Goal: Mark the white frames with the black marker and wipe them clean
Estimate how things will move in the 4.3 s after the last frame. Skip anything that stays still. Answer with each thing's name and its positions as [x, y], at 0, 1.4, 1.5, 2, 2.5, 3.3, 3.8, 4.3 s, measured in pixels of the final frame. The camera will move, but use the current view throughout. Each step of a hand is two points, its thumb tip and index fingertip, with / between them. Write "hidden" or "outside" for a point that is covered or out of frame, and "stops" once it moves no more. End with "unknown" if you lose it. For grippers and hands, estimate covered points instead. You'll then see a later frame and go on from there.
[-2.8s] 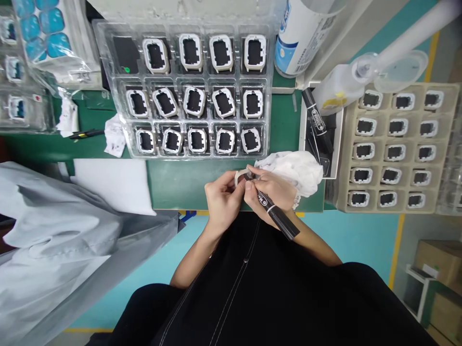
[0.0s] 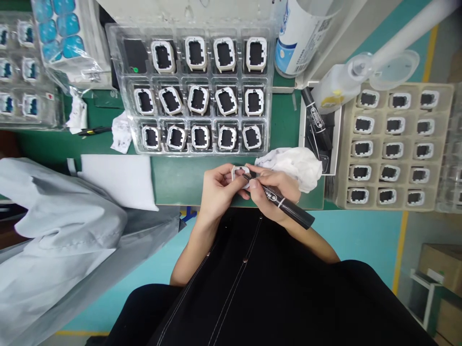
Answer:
black marker: [284, 205] [295, 205] [295, 204] [295, 204] [302, 207] [311, 202] [328, 215] [346, 228]
white wiping cloth: [295, 165] [295, 165] [295, 165] [295, 165] [295, 165] [287, 171] [291, 176] [295, 182]
white watch frame: [241, 176] [241, 175] [241, 175] [243, 176] [244, 176] [262, 192] [281, 207] [288, 222]
left hand: [252, 177]/[246, 180] [258, 171]/[249, 175] [258, 171]/[249, 174] [260, 172]/[251, 176] [261, 173]/[252, 179] [277, 195]/[272, 192] [294, 214]/[298, 207] [293, 228]/[306, 223]
right hand: [248, 183]/[251, 186] [265, 185]/[262, 188] [264, 184]/[264, 190] [261, 183]/[266, 191] [278, 200]/[279, 179] [292, 186]/[297, 184] unknown

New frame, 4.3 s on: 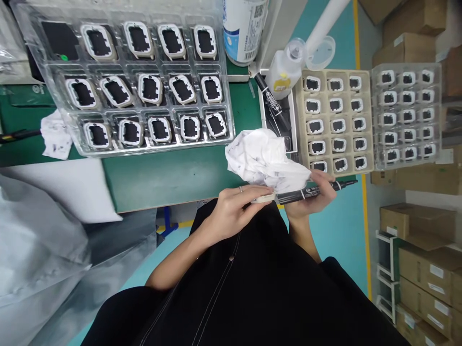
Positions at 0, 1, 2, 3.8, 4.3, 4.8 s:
black marker: [312, 192] [301, 191] [298, 190] [297, 197] [306, 189] [301, 185]
white watch frame: [263, 198] [258, 179] [262, 185] [267, 186] [268, 186] [250, 173]
left hand: [268, 203]/[277, 194] [269, 183]/[268, 176] [269, 189]/[276, 180] [274, 190]/[282, 182] [277, 191]/[281, 182] [265, 173]/[262, 174]
right hand: [295, 181]/[310, 176] [268, 183]/[289, 182] [271, 182]/[286, 183] [277, 188]/[284, 185] [286, 185]/[299, 179] unknown

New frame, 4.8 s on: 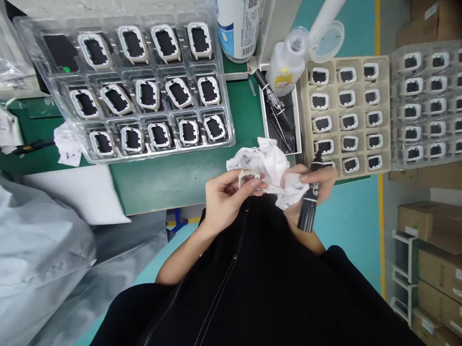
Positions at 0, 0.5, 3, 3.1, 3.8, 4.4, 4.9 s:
black marker: [304, 192] [299, 189] hidden [297, 184] [281, 193] [319, 181] [284, 171]
white wiping cloth: [263, 165] [264, 168] hidden [258, 167] [252, 168] [266, 173] [255, 160]
white watch frame: [249, 179] [247, 178] [246, 172] [244, 172] [245, 170] [237, 170] [229, 172]
left hand: [264, 179]/[262, 179] [260, 178]/[256, 179] [256, 172]/[257, 172] [255, 172]/[256, 173] [251, 169]/[252, 172] [252, 166]/[245, 170] [244, 165]/[239, 172]

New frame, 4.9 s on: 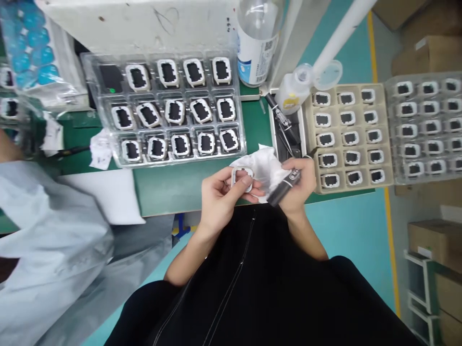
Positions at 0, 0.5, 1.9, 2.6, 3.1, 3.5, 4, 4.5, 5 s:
black marker: [290, 181] [270, 181] hidden [282, 199] [285, 191] [266, 189] [263, 185] [261, 183] [258, 190]
white wiping cloth: [264, 169] [259, 163] [256, 151] stops
white watch frame: [243, 179] [227, 174] hidden hidden [112, 78] stops
white watch frame: [138, 77] [138, 77] [138, 77] [131, 69] [215, 156] [229, 165] [229, 164] [230, 165] [232, 167]
left hand: [256, 174]/[249, 179] [240, 168]/[238, 174] [149, 78]/[141, 78] [146, 79]/[129, 66] [226, 156]/[217, 155] [238, 163]/[237, 165] [237, 163]/[237, 166] [237, 166]/[236, 171] [236, 169]/[235, 173]
right hand: [274, 169]/[279, 169] [264, 174]/[261, 169] unknown

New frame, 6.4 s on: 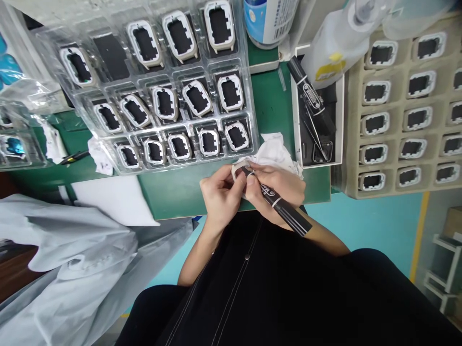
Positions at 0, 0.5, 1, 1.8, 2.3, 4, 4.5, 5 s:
black marker: [279, 203] [277, 203] [283, 204] [283, 205] [284, 207] hidden hidden [299, 209]
white watch frame: [242, 170] [242, 171] [238, 174] [234, 174] [235, 172] [206, 163] [126, 149] [131, 131]
left hand: [245, 172]/[242, 183] [245, 172]/[240, 184] [253, 171]/[242, 180] [247, 169]/[239, 179] [251, 170]/[240, 177] [223, 162]/[220, 164] [153, 149]/[171, 147] [155, 122]/[153, 122]
right hand: [247, 176]/[242, 182] [245, 179]/[239, 183] [250, 180]/[245, 184] [247, 185]/[247, 183] [248, 186]/[248, 182] unknown

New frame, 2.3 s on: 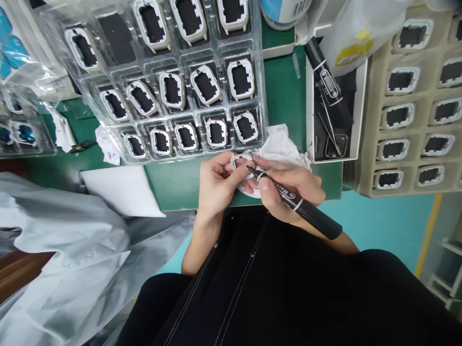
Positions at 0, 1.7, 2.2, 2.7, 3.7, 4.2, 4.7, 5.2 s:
black marker: [296, 202] hidden hidden [310, 205] [310, 214] [315, 214] [294, 202] [290, 202]
white watch frame: [243, 164] [216, 154] [142, 131] [145, 114] [120, 52] [112, 33] stops
white watch frame: [152, 23] [152, 23] [152, 23] [152, 23] [152, 23] [174, 85] [245, 166] [245, 165]
left hand: [261, 163]/[249, 170] [233, 153]/[229, 156] [164, 131]/[181, 132] [165, 104]/[163, 106] [169, 31]/[144, 27] [211, 77]/[186, 72] [259, 166]/[254, 165] [256, 167]/[253, 169]

